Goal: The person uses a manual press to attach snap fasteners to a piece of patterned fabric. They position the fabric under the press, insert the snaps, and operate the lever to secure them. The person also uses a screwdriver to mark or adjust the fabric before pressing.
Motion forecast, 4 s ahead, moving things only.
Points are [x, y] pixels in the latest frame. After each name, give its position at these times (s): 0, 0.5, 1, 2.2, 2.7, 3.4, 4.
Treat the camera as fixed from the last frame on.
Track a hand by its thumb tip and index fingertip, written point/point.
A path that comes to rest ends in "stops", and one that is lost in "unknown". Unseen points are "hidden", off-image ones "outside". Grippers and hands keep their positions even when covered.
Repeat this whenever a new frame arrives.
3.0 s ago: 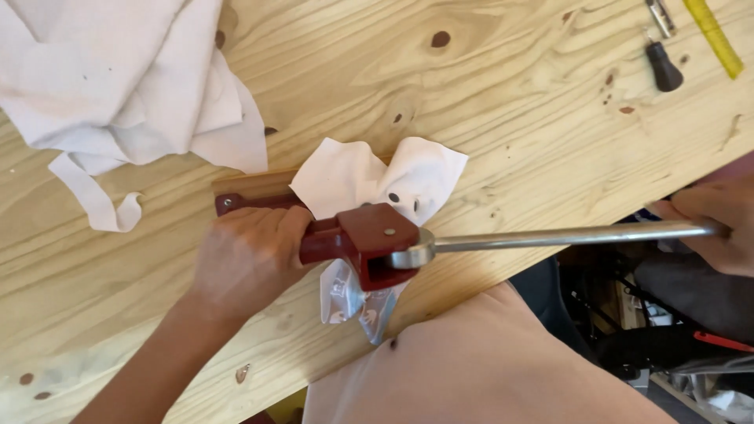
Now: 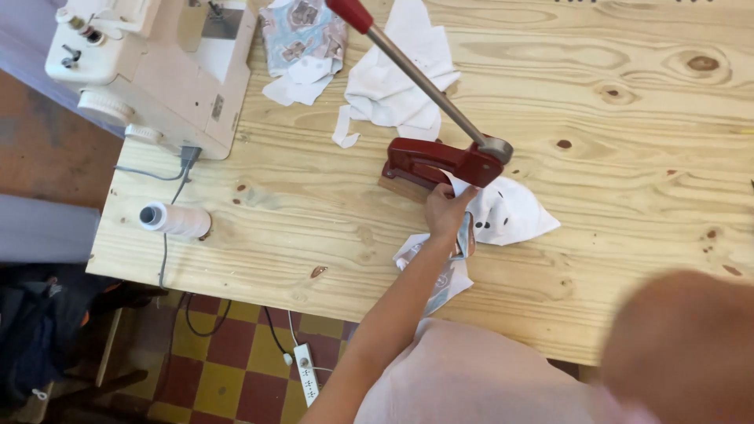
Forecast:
patterned fabric piece with snaps: [483, 221] [488, 219] [516, 224] [659, 208] outside outside outside
left hand: [477, 187]/[461, 197] [484, 187]/[468, 191] [514, 199]/[501, 202] [732, 238]/[708, 234] outside outside outside

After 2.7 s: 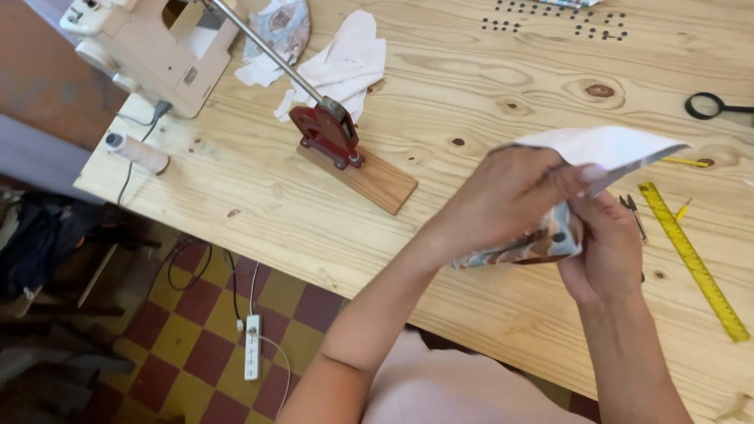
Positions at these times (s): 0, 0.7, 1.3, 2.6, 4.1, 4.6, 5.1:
patterned fabric piece with snaps: [558, 219] [553, 220] [479, 234] [498, 218] [518, 237] [457, 236] [532, 244]
left hand: [594, 173]/[577, 189] [509, 180]/[517, 180] [471, 197]/[457, 194] [496, 222]/[445, 222] [512, 241]/[503, 203] [515, 243]/[520, 220] [507, 262]/[512, 232]
right hand: [571, 192]/[564, 180] [612, 197]/[630, 232] [559, 205]/[549, 239] [556, 244]/[565, 235] [604, 238]/[597, 219] [218, 116]/[221, 100] [638, 255]/[625, 246]

